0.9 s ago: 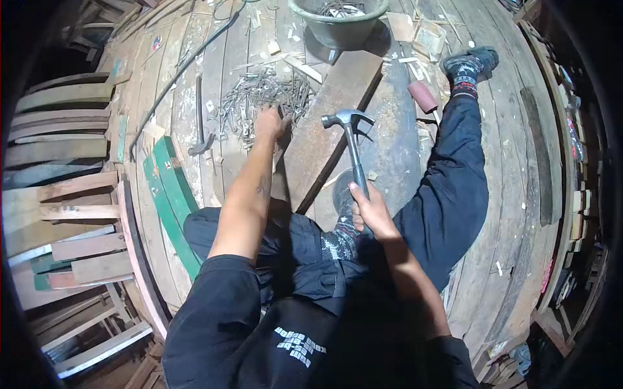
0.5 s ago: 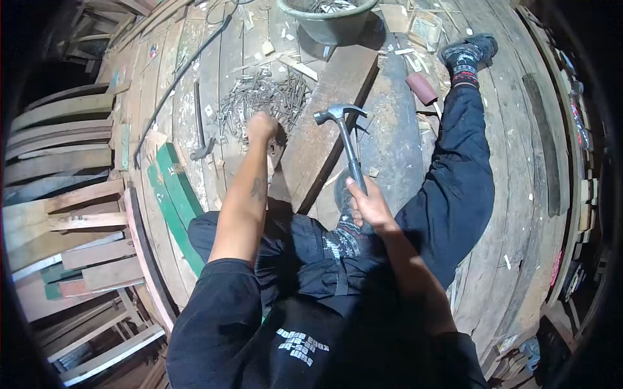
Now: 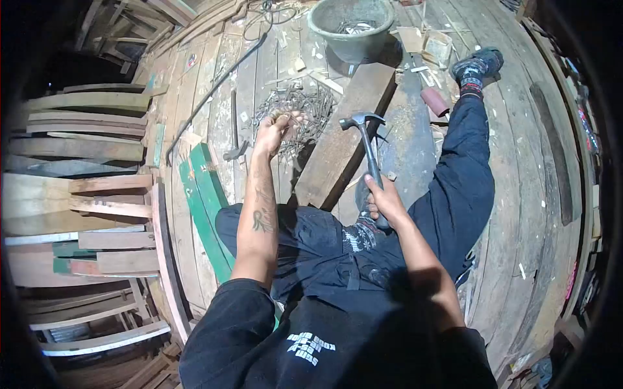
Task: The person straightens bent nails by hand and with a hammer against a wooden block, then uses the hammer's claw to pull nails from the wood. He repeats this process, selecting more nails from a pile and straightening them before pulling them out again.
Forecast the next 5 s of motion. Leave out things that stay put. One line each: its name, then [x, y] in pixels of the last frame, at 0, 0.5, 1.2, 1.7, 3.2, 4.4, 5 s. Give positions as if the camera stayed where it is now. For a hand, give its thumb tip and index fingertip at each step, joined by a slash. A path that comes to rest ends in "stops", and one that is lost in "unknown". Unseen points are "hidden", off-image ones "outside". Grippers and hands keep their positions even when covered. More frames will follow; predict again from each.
small bunch of bent nails: [290, 119] [310, 140] [329, 158] [329, 158] hidden hidden hidden
rusty nail: hidden hidden [303, 156] [322, 160] [320, 62] hidden hidden
left hand: [287, 114]/[293, 111] [308, 132]/[313, 126] [306, 159]/[308, 155] [328, 163]/[320, 153] [319, 59]/[314, 63] [296, 149]/[295, 139] [286, 142]/[281, 139]

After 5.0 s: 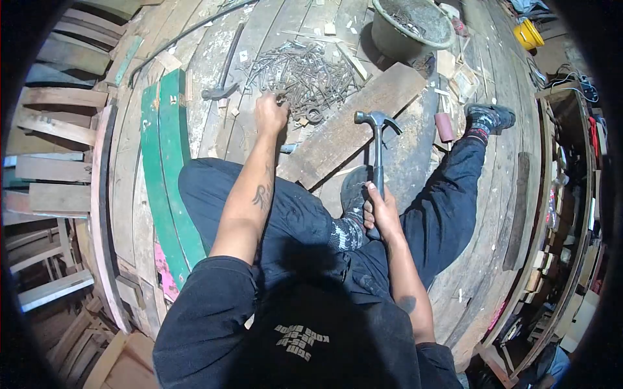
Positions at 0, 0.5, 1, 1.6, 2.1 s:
rusty nail: hidden hidden [305, 93] [344, 34] hidden
left hand: [289, 103]/[284, 97] [300, 106]/[300, 101] [312, 94]/[312, 95] [349, 40]/[344, 32] [301, 122]/[307, 112]

